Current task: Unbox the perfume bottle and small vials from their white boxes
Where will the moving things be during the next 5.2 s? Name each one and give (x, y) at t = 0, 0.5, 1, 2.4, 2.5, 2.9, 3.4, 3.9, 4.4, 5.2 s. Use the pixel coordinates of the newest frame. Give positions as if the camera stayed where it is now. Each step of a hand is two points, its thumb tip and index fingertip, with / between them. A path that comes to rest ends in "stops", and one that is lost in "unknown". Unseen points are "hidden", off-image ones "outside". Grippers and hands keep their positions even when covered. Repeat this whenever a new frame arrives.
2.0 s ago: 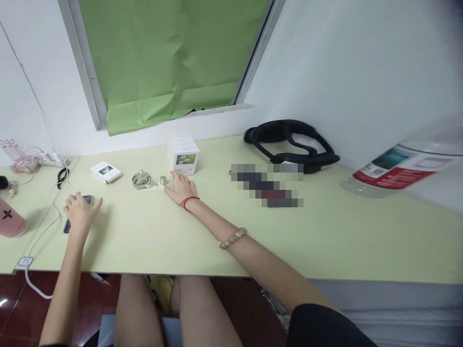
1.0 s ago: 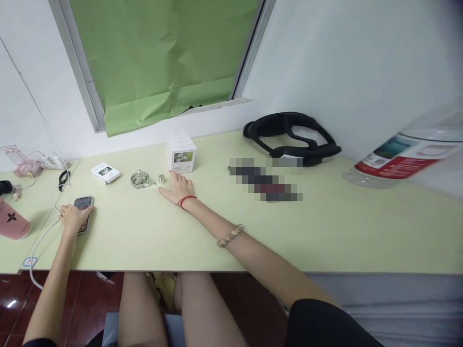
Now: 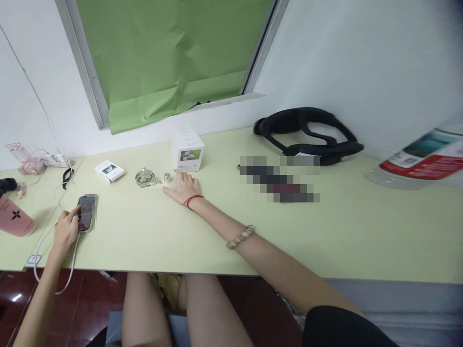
left hand: (74, 216)/(78, 207) (74, 217)/(78, 209) (128, 203)/(123, 190) (113, 171)/(114, 169) (118, 175)/(119, 172) (115, 187)/(101, 183) (96, 204)/(73, 208) (96, 203)/(72, 206) (95, 199)/(69, 204) (119, 198)/(103, 184)

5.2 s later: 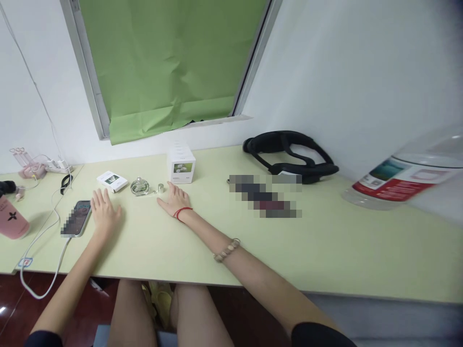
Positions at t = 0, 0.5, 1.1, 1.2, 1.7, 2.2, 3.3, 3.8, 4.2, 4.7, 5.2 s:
white perfume box with flower picture: (112, 181) (112, 181) (112, 181) (112, 181) (112, 181) (112, 181) (112, 181) (104, 174) (133, 178) (161, 193) (159, 192)
left hand: (115, 204)/(101, 190) (100, 201)/(79, 196) (94, 202)/(73, 205) (93, 203)/(70, 205) (90, 210)/(67, 212) (91, 208)/(68, 210) (120, 190)/(109, 178) (99, 179)/(101, 177) (123, 181)/(124, 178) (157, 199)/(145, 180) (155, 200)/(148, 188)
right hand: (160, 199)/(168, 183) (160, 199)/(168, 183) (160, 199)/(168, 183) (160, 199)/(168, 183) (159, 199)/(167, 183) (159, 199)/(168, 183) (158, 199)/(165, 184) (159, 198)/(167, 182) (154, 191)/(159, 175) (173, 184)/(167, 177) (162, 186)/(158, 183)

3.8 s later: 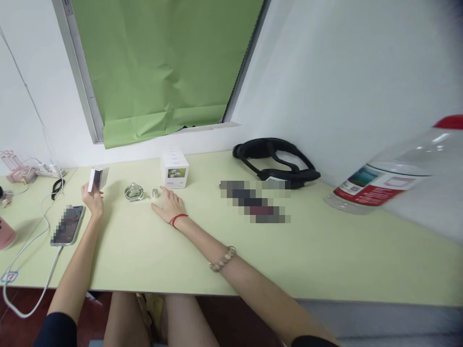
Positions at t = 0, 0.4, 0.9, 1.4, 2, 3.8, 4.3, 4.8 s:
white perfume box with flower picture: (98, 179) (128, 184) (156, 199) (154, 199) (152, 198) (143, 185) (109, 189) (106, 188)
white cardboard box insert: hidden hidden (156, 194) (154, 195) (166, 183) (203, 176) stops
left hand: (93, 185)/(95, 183) (116, 188)/(118, 184) (152, 206)/(140, 186) (150, 206)/(142, 194) (152, 204)/(146, 192) (139, 195)/(130, 186) (101, 196)/(100, 186) (100, 195)/(103, 188)
right hand: (154, 203)/(161, 188) (148, 197)/(153, 180) (167, 190)/(162, 183) (156, 192)/(152, 190) (182, 170)/(178, 173) (206, 183)/(223, 175) unknown

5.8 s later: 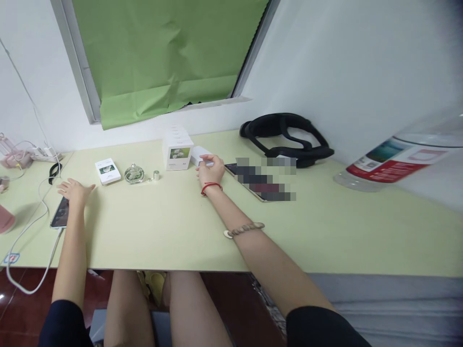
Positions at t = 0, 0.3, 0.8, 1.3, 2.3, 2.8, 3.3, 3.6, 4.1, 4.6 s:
left hand: (93, 187)/(67, 183) (83, 194)/(53, 198) (81, 197)/(54, 198) (81, 193)/(52, 195) (74, 203)/(55, 200) (74, 205)/(55, 202) (73, 206)/(55, 185) (72, 207)/(59, 185) (74, 207)/(55, 194) (73, 206)/(55, 197)

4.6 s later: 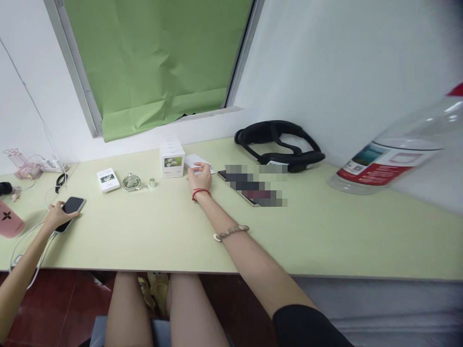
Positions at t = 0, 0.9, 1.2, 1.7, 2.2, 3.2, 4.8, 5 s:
left hand: (79, 212)/(63, 204) (79, 210)/(57, 210) (118, 204)/(114, 192) (108, 182)/(100, 178) (94, 185)/(80, 188) (120, 190)/(122, 185) (124, 186)/(125, 188) (143, 201)/(135, 208)
right hand: (191, 170)/(195, 165) (187, 171)/(190, 166) (180, 177)/(181, 173) (172, 188)/(170, 187) (172, 188)/(170, 187) (172, 189)/(171, 188) (170, 187)/(169, 186) (170, 186)/(168, 183)

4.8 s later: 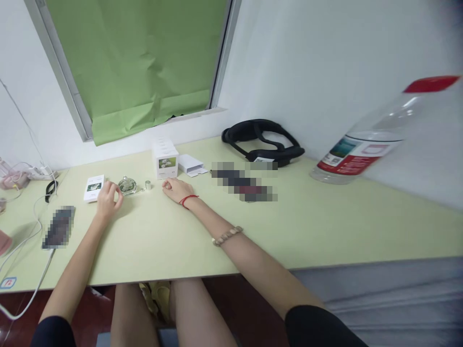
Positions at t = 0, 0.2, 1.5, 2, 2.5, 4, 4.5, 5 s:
white perfume box with flower picture: (167, 166) (167, 166) (167, 166) (165, 167) (163, 167) (166, 171) (171, 181) (147, 197)
left hand: (119, 191)/(120, 193) (140, 205)/(132, 214) (140, 204)/(133, 215) (140, 204)/(133, 214) (139, 203)/(132, 214) (139, 204)/(132, 214) (139, 203)/(134, 212) (136, 198)/(130, 186)
right hand: (166, 189)/(164, 188) (165, 188)/(163, 185) (166, 178)/(179, 160) unknown

